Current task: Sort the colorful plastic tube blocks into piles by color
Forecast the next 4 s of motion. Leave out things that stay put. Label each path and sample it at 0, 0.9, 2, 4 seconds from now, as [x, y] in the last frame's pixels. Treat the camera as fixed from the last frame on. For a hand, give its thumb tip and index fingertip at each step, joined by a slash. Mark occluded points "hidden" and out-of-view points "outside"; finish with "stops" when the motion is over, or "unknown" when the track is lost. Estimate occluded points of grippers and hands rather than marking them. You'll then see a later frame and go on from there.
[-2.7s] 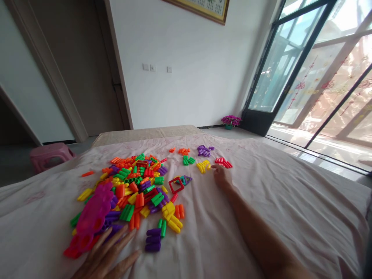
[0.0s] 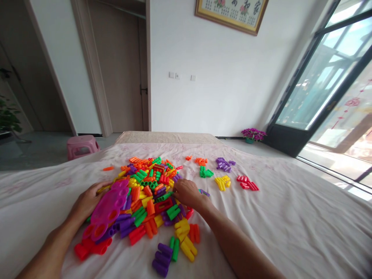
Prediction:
right hand: [174, 193]/[175, 193] [187, 177]/[184, 178] [208, 168]/[208, 174] unknown

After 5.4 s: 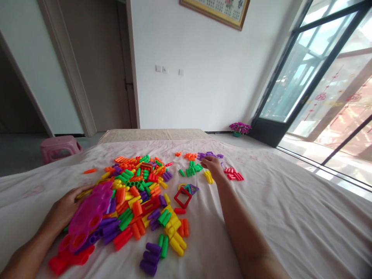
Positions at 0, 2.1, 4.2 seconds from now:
right hand: [201, 159]/[203, 160] [192, 162]/[191, 158] [156, 220]/[155, 209]

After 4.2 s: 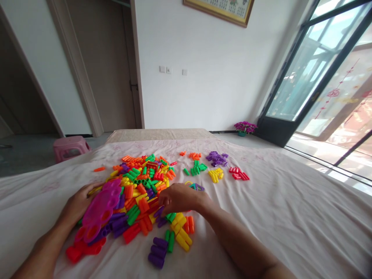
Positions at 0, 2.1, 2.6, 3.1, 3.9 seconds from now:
short yellow tube block: [167, 183] [169, 185] [181, 172] hidden hidden
single yellow tube block: [172, 196] [172, 196] [172, 196] [172, 196] [175, 187]
right hand: [162, 217]/[161, 206] [168, 190]/[167, 184] [186, 176]/[180, 170] unknown

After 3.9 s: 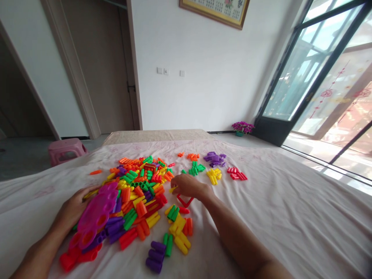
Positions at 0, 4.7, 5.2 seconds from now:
right hand: [174, 193]/[173, 189] [168, 183]/[160, 180] [166, 188]/[156, 182]

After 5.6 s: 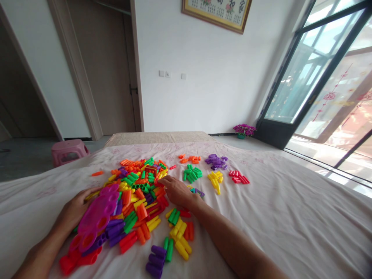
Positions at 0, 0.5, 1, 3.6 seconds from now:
right hand: [167, 189]/[157, 183] [166, 192]/[162, 186] [168, 191]/[163, 186] [174, 189]/[166, 183]

